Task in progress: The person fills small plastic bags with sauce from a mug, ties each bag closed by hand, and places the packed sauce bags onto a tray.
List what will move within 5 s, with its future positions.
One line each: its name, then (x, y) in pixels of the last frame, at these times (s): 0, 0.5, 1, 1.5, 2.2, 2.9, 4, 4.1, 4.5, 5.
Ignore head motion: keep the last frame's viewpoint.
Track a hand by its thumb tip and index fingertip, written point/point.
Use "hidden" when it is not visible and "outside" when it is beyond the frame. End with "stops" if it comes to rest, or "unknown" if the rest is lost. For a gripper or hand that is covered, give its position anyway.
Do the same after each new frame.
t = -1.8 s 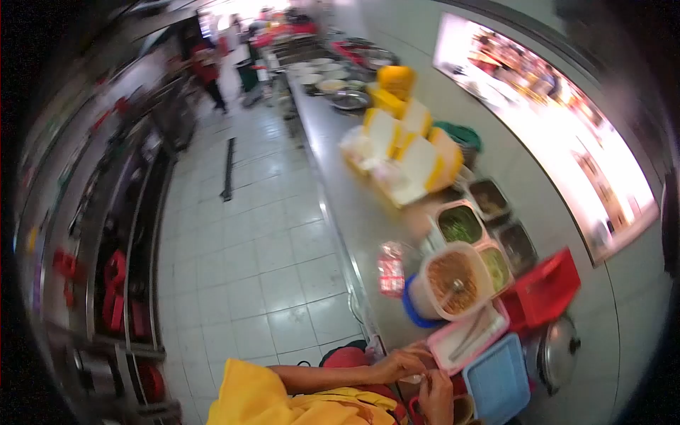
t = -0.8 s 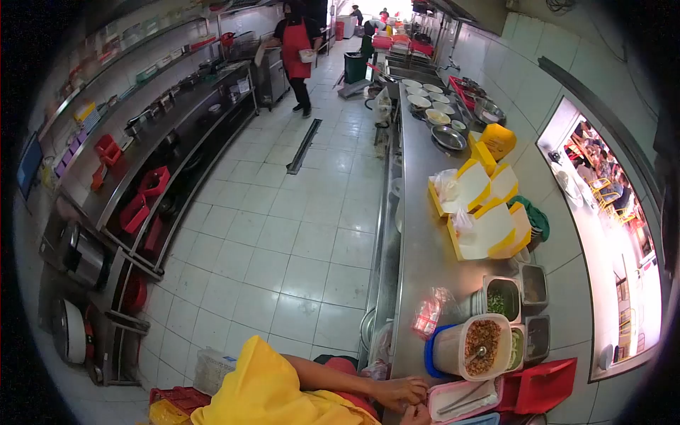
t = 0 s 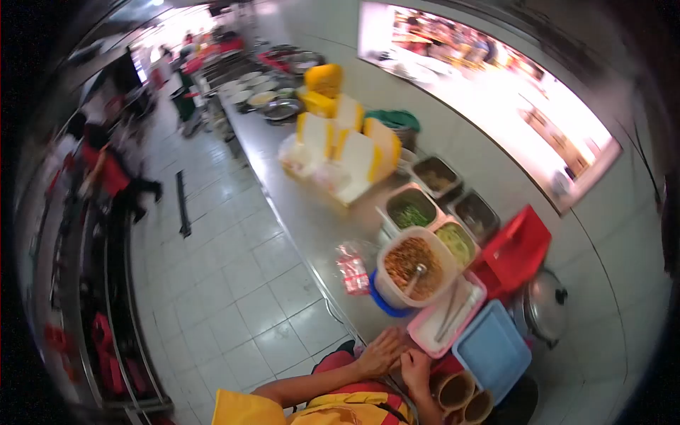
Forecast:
small clear plastic sauce bag: hidden hidden hidden (432, 359) (491, 322) stops
small clear plastic sauce bag: hidden hidden hidden hidden hidden hidden (386, 345) (395, 340) (408, 356) (402, 374)
left hand: (400, 362)/(408, 343) (404, 360)/(414, 344) (403, 362)/(414, 345) (418, 363)/(430, 339) (361, 300)/(359, 282) (337, 276)/(341, 269) (365, 302)/(367, 311) (370, 309)/(370, 315) (402, 363)/(400, 366) (396, 363)/(402, 371)
right hand: (407, 355)/(409, 361) (408, 358)/(411, 361) (407, 360)/(403, 364) (458, 363)/(453, 368) (504, 312)/(498, 315) (409, 345)/(411, 345) (421, 359)/(411, 360) (419, 361)/(411, 362) (396, 372)/(398, 371) (420, 376)/(418, 378)

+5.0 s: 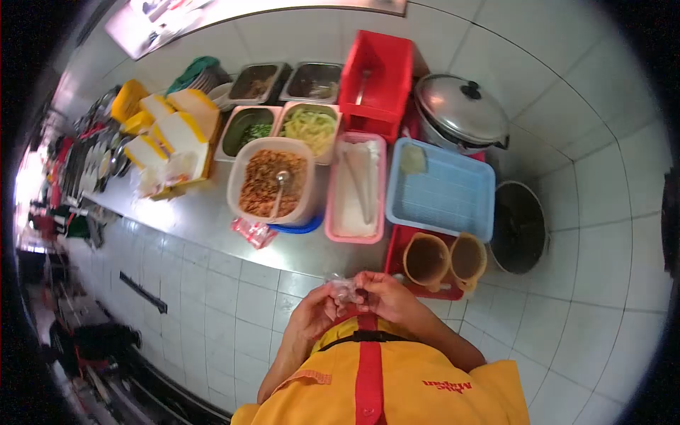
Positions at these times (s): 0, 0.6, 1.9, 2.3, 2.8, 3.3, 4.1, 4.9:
small clear plastic sauce bag: (342, 289) (367, 278) (418, 265) (426, 270) (425, 275) (424, 275) (422, 276) (420, 254)
tan plastic mug with sauce: (426, 259) (426, 259) (450, 294) (455, 295) (453, 293) (457, 292) (455, 293) (432, 275)
left hand: (327, 284)/(342, 285) (368, 290)/(358, 288) (412, 266)/(416, 264) (425, 273)/(428, 270) (425, 274)/(430, 272) (423, 270)/(429, 268) (428, 266)/(430, 269) (418, 244)/(422, 242)
right hand: (362, 278)/(361, 282) (377, 286)/(387, 276) (467, 318)/(470, 317) (474, 320)/(472, 318) (473, 318)/(475, 316) (478, 316)/(479, 315) (477, 317)/(481, 318) (447, 302)/(447, 302)

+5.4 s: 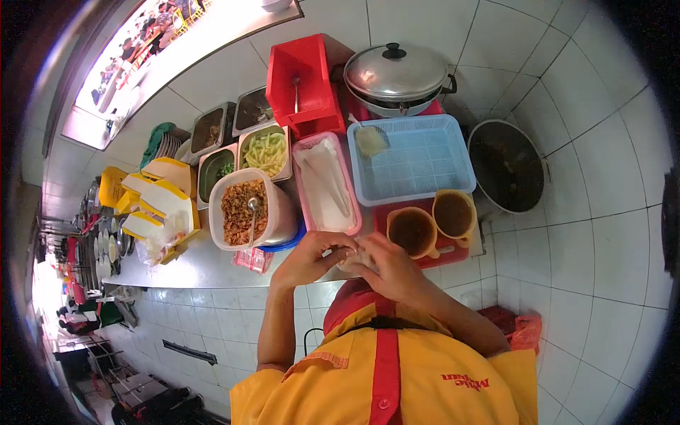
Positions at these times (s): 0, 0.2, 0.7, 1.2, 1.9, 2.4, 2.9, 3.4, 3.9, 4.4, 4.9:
small clear plastic sauce bag: (354, 258) (345, 253) (351, 254) (352, 255) (346, 256) (341, 229) (356, 176) (356, 179) (329, 150) (441, 90) (320, 244)
left hand: (350, 252)/(354, 250) (348, 251)/(341, 240) (347, 253)/(340, 243) (347, 261)/(348, 246) (343, 253)/(336, 239) (361, 231)/(364, 216) (357, 165)/(364, 168) (350, 167)/(353, 137) (334, 156)/(344, 142) (427, 85)/(429, 72) (319, 231)/(313, 224)
right hand: (358, 259)/(362, 241) (351, 248)/(353, 243) (365, 242)/(367, 239) (367, 248)/(375, 245) (347, 249)/(339, 239) (342, 223)/(339, 214) (386, 145)/(386, 139) (385, 160)/(380, 148) (404, 152)/(394, 143) (354, 124)/(340, 116) (345, 223)/(342, 216)

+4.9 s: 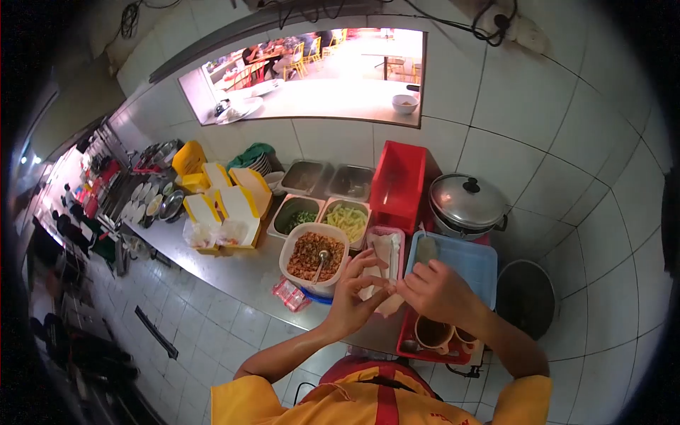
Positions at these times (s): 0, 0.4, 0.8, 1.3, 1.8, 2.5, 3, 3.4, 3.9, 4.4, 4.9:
small clear plastic sauce bag: (388, 300) (387, 313) (420, 376) (420, 405) (373, 345) (358, 338) (364, 337) (371, 321) (373, 323) (371, 323) (373, 330)
left hand: (391, 291)/(390, 285) (387, 321)/(387, 313) (407, 382)/(411, 376) (409, 404)/(413, 402) (373, 345)/(377, 334) (355, 334)/(354, 329) (364, 334)/(366, 332) (359, 330)/(364, 324) (372, 324)/(374, 313) (371, 323)/(371, 312) (371, 331)/(375, 316)
right hand: (411, 292)/(411, 287) (414, 320)/(410, 309) (415, 358)/(404, 348) (403, 397)/(393, 390) (375, 345)/(377, 335) (362, 332)/(360, 322) (369, 337)/(372, 332) (380, 322)/(386, 321) (380, 322)/(382, 320) (380, 318)/(380, 314) (376, 327)/(377, 319)

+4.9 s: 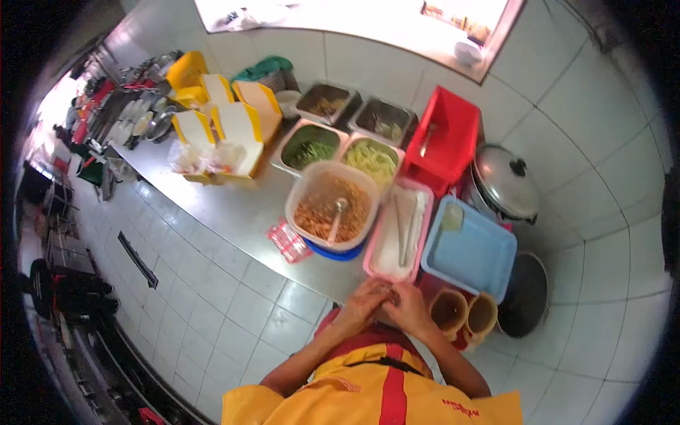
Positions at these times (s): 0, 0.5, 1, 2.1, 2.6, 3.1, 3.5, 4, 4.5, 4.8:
right hand: (388, 301)/(390, 292) (385, 298)/(389, 298) (386, 299)/(392, 301) (385, 304)/(389, 305) (389, 304)/(387, 312) (388, 303)/(393, 302) (382, 303)/(388, 303) (390, 297)/(392, 303) (390, 305)/(388, 313) (386, 307)/(386, 314)

